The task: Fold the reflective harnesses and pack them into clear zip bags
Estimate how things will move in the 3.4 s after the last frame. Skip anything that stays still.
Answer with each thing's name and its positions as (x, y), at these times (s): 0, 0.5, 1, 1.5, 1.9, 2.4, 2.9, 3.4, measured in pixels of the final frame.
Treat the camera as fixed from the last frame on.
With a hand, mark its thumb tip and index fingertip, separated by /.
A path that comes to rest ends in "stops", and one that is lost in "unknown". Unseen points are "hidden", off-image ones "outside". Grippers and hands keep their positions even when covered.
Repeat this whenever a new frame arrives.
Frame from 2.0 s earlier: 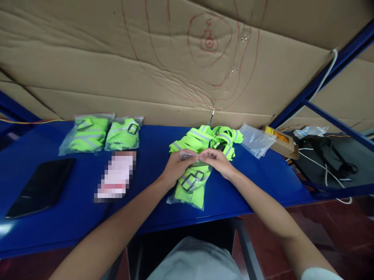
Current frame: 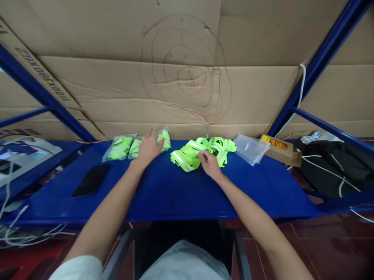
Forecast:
neon reflective harness with black buckle: (188, 155) (196, 155) (195, 156) (195, 163) (197, 156) (191, 154) (191, 157) (195, 159)
left hand: (165, 138)/(159, 128) (190, 151)/(191, 144) (191, 164)/(184, 145) (191, 169)/(186, 149) (181, 161)/(184, 151) (176, 155)/(178, 151) (178, 156)/(178, 149) (188, 167)/(181, 142)
right hand: (199, 153)/(197, 157) (197, 157)/(197, 152) (196, 156)/(198, 148) (193, 159)/(196, 156) (207, 147)/(211, 145) (192, 159)/(191, 149) (192, 161)/(193, 157) (206, 147)/(206, 147)

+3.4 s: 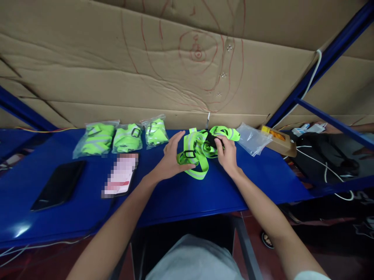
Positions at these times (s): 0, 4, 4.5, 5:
neon reflective harness with black buckle: (197, 152) hidden hidden (220, 191)

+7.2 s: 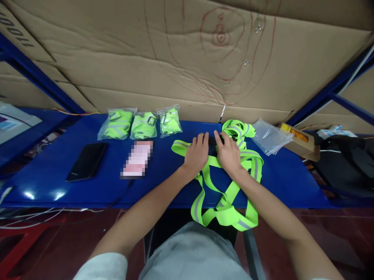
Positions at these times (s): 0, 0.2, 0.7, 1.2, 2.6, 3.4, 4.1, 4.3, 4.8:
left hand: (205, 146)/(209, 134) (209, 150)/(214, 134) (217, 152)/(212, 122) (217, 155)/(215, 128) (223, 150)/(222, 140) (224, 147)/(223, 146) (221, 149)/(217, 141) (221, 148)/(217, 141) (226, 154)/(222, 143)
right hand: (222, 146)/(215, 132) (218, 147)/(215, 130) (212, 147)/(219, 125) (225, 134)/(224, 127) (226, 136)/(220, 140) (225, 138)/(219, 143) (217, 143)/(213, 144) (216, 145)/(217, 141) (218, 141)/(219, 127)

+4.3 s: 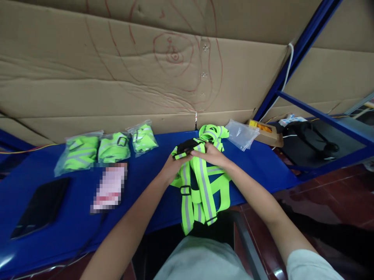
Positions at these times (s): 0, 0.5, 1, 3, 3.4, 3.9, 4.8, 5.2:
neon reflective harness with black buckle: (200, 184) (200, 183) (199, 186) (199, 186) (197, 183) (194, 185) (189, 181) (193, 179)
left hand: (196, 155)/(193, 148) (201, 159)/(198, 149) (202, 162)/(202, 159) (205, 175)/(207, 166) (206, 173)/(210, 169) (208, 177)/(210, 175) (203, 172)/(205, 170) (201, 176)/(206, 167)
right hand: (191, 153)/(192, 148) (191, 149)/(192, 135) (193, 152)/(190, 150) unknown

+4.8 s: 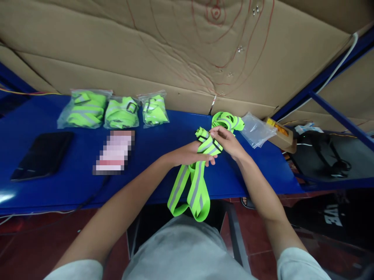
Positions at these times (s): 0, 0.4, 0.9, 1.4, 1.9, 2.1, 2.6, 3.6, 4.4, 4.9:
neon reflective harness with black buckle: (199, 165) (204, 164) (217, 147) (207, 151) (201, 148) (201, 149) (208, 142) (201, 140) (199, 135) (211, 139)
left hand: (216, 160)/(216, 158) (215, 163)/(220, 155) (217, 166)/(217, 160) (214, 155)/(212, 146) (209, 154)/(209, 147) (208, 155)/(209, 150) (210, 161)/(209, 155) (209, 152)/(201, 125) (205, 131)/(196, 132) (212, 146)/(203, 127)
right hand: (211, 131)/(210, 134) (204, 139)/(208, 136) (223, 123)/(217, 124) (209, 140)/(213, 131) (200, 152)/(200, 127) (200, 156)/(198, 130) (211, 137)/(212, 128) (198, 150)/(200, 126) (201, 143)/(202, 130) (207, 135)/(207, 128)

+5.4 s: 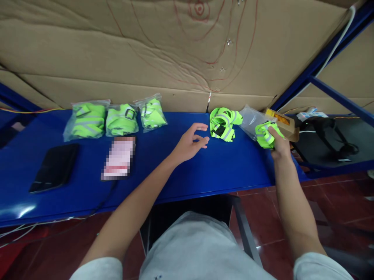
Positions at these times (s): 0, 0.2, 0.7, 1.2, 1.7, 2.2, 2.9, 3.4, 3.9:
neon reflective harness with black buckle: (267, 135) (262, 132) (246, 123) (215, 140) (217, 142) (220, 148) (215, 159) (226, 162) (215, 145)
clear plastic zip bags: (254, 121) (254, 120) (231, 85) (189, 134) (180, 141) (182, 145) (184, 151) (185, 151) (179, 138)
left hand: (210, 140)/(207, 130) (213, 145)/(213, 141) (208, 141)/(214, 109) (201, 165)/(199, 120) (201, 162)/(198, 121) (202, 163)/(204, 128) (202, 147)/(210, 133) (197, 163)/(203, 132) (206, 157)/(204, 129)
right hand: (268, 127)/(270, 127) (261, 125)/(263, 126) (248, 117)/(245, 114) (214, 133)/(207, 132) (217, 138)/(212, 134) (220, 148)/(206, 140) (212, 163)/(201, 150) (229, 166)/(213, 157) (212, 140)/(209, 134)

